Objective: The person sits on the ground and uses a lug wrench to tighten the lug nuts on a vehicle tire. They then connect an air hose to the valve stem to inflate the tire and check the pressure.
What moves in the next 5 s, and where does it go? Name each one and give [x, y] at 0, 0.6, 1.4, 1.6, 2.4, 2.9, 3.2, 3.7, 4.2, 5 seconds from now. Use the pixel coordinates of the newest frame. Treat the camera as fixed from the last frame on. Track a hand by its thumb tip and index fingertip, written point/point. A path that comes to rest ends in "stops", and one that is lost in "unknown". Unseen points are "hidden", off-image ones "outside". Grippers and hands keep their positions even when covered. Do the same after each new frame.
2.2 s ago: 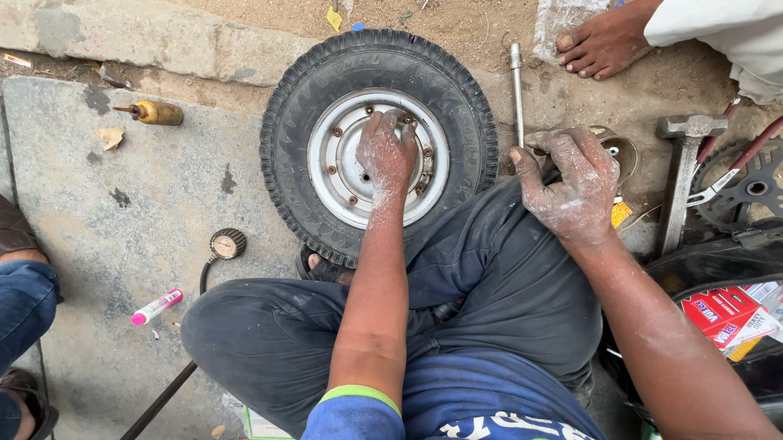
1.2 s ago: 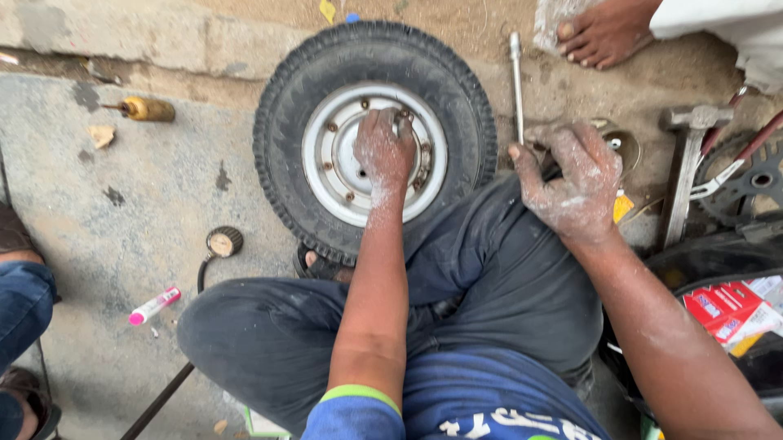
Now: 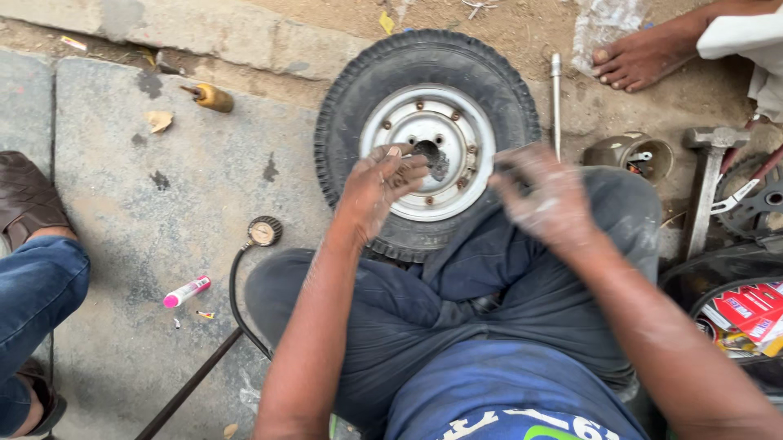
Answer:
small rusty lug nut: hidden [418, 176] [439, 170] [453, 180] [453, 186] [463, 189] [452, 192] [461, 186] [464, 189] hidden
left hand: [397, 151]/[408, 147] [416, 175]/[427, 160] [426, 155]/[421, 153] [415, 139]/[408, 141] [403, 134]/[397, 137] [407, 135]/[399, 138] [402, 137]/[392, 138] [402, 133]/[394, 136] [402, 136]/[394, 136] [393, 147]/[396, 131]
right hand: [490, 177]/[499, 159] [422, 190]/[424, 179] [432, 175]/[436, 164] [451, 189]/[454, 180] [449, 193]/[448, 177] [465, 191]/[469, 179] [462, 189]/[466, 180] [466, 198]/[463, 177] [459, 190]/[472, 181] [438, 197]/[464, 181]

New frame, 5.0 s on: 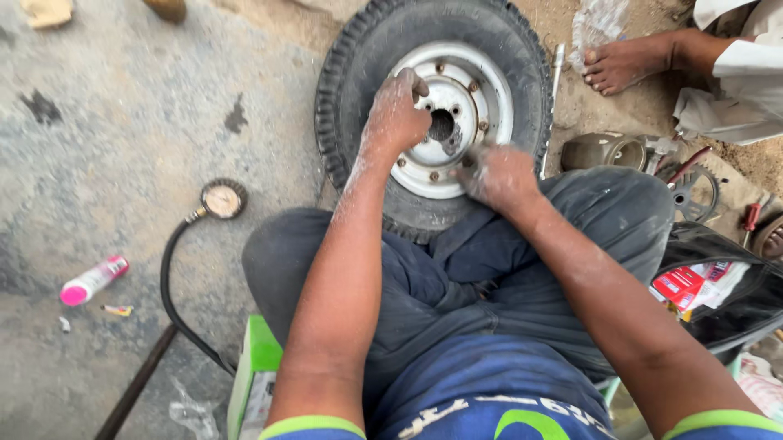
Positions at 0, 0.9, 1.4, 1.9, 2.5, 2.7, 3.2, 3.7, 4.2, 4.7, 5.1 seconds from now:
L-shaped metal lug wrench: [552, 108] [552, 108] [552, 108] [552, 108] [552, 108] [552, 108] [552, 108] [552, 108] [559, 81] [673, 64] [497, 156]
small rusty lug nut: hidden [463, 98] [467, 101] [466, 54] [465, 43] [464, 46] [459, 43] [459, 43] [459, 43] hidden hidden
left hand: [415, 111]/[420, 93] [447, 126]/[437, 98] [433, 130]/[431, 94] [430, 191]/[434, 153] [434, 193]/[432, 162] [434, 194]/[432, 162] [434, 194]/[432, 162] [400, 118]/[376, 63] [380, 99]/[308, 25] [452, 117]/[454, 31] [463, 103]/[493, 64]
right hand: [453, 170]/[475, 157] [447, 127]/[449, 116] [442, 138]/[443, 125] [449, 90]/[458, 85] [435, 76]/[449, 78] [435, 77]/[448, 83] [422, 85]/[446, 86] [551, 100]/[566, 109] [536, 101]/[547, 95] [616, 64]/[611, 48] [503, 174]/[500, 124]

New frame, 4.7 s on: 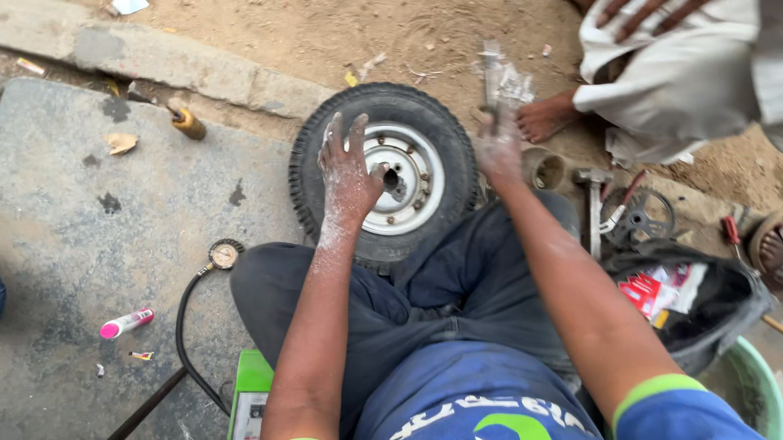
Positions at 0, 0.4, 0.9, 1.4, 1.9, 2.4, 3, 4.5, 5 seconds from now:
L-shaped metal lug wrench: [492, 98] [370, 164] [522, 182] [496, 170] [401, 141] [335, 153] [388, 160] [343, 241] [406, 198]
left hand: [383, 169]/[359, 114] [370, 150]/[379, 123] [457, 172]/[451, 167] [465, 166]/[462, 152] [513, 165]/[503, 149] [517, 170]/[515, 152] [504, 188]/[496, 150] [400, 165]/[399, 153] [394, 161]/[396, 156]
right hand: [489, 113]/[488, 106] [397, 184]/[389, 154] [507, 185]/[501, 167] [532, 172]/[536, 155] [458, 49]/[450, 42] [439, 202]/[431, 164] [561, 199]/[571, 188] [390, 290]/[379, 282] [461, 285]/[455, 279]

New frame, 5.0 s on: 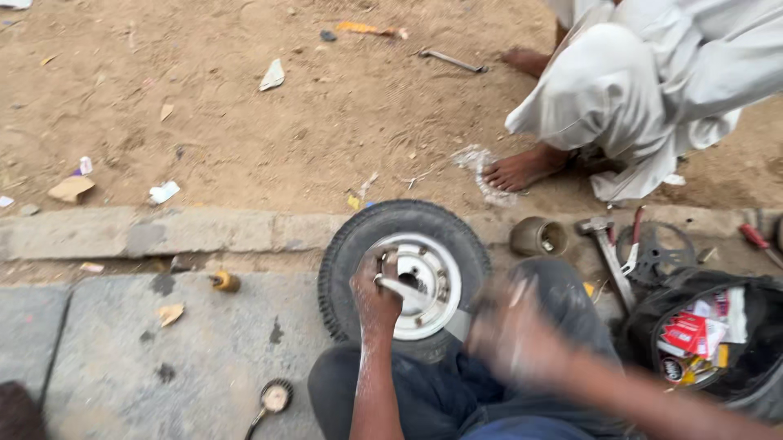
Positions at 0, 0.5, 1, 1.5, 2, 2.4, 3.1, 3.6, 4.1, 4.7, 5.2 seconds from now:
L-shaped metal lug wrench: [406, 293] [390, 258] [385, 297] [431, 252] [441, 208] [421, 221] [441, 192] [441, 184] [438, 188] [455, 216] [403, 228]
left hand: [391, 250]/[392, 245] [388, 263]/[384, 257] [379, 261]/[376, 262] [426, 245]/[421, 232] [441, 220]/[431, 211] [450, 202]/[440, 187] [452, 198]/[445, 180] [447, 192]/[437, 176] [439, 197]/[426, 176] [450, 205]/[434, 180] [464, 201]/[462, 193]
right hand: [485, 349]/[478, 345] [396, 220]/[385, 199] [400, 324]/[409, 327] [467, 286]/[462, 268] [495, 189]/[490, 176] [411, 208]/[399, 194] [354, 197]/[353, 190] [405, 136]/[417, 129] [467, 116]/[462, 113] [481, 336]/[476, 302] [321, 178]/[318, 180]

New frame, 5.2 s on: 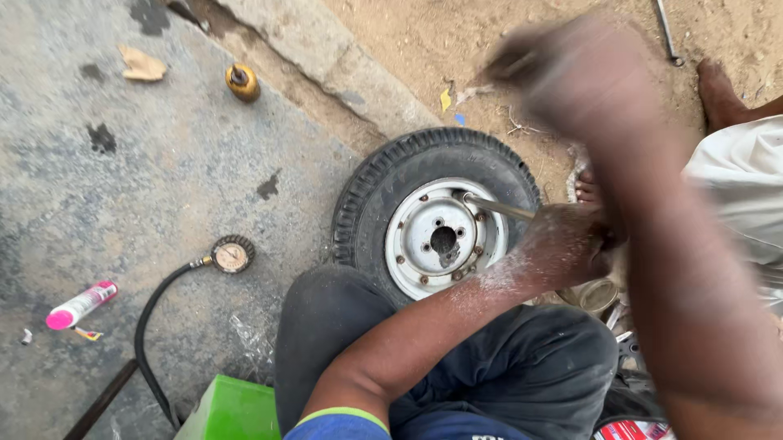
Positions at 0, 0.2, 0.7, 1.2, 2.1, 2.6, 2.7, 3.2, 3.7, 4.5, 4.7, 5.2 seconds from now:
L-shaped metal lug wrench: [532, 216] [638, 239] [619, 260] [611, 254] [631, 291] [562, 322] [563, 331] [463, 356] [533, 375] [510, 374] [492, 374] [412, 388]
left hand: [612, 237]/[614, 225] [625, 247]/[635, 217] [617, 261]/[618, 228] [613, 274]/[610, 244] [645, 327]/[687, 289] [567, 344]/[560, 328] [564, 352]/[560, 334] [570, 367]/[559, 343] [553, 334]/[553, 318] [558, 334]/[552, 331] [562, 336]/[549, 332] [532, 337]/[513, 334]
right hand: [509, 87]/[497, 83] [645, 82]/[656, 93] [684, 239]/[685, 245] [670, 202]/[677, 218] [717, 212]/[699, 229] [622, 311]/[624, 320] [625, 324]/[629, 326] [453, 368]/[468, 336] [546, 434]/[554, 417] outside outside [437, 415]/[442, 404]

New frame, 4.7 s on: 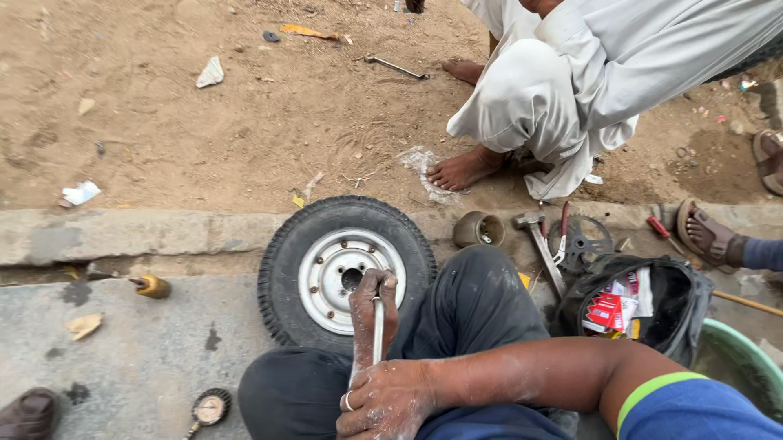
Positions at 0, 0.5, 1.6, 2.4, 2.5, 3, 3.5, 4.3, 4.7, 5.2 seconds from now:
L-shaped metal lug wrench: [378, 330] [311, 378] [341, 264] [301, 294] [324, 275] [316, 310] [366, 314] [361, 286] [402, 239] [373, 288]
left hand: [395, 269]/[395, 275] [376, 286]/[377, 296] [336, 276]/[335, 273] [340, 290]/[337, 288] [333, 291]/[331, 287] [353, 292]/[349, 301] [347, 303]/[343, 297] [353, 278]/[353, 282] [389, 225]/[389, 235] [391, 227]/[388, 224]
right hand: outside/[350, 437] [333, 379]/[327, 368] [371, 243]/[369, 226] [250, 270]/[262, 254] [304, 233]/[332, 230] [249, 353]/[251, 322] [411, 314]/[425, 301] [398, 286]/[406, 276] [432, 249]/[446, 241] [374, 367]/[370, 347]

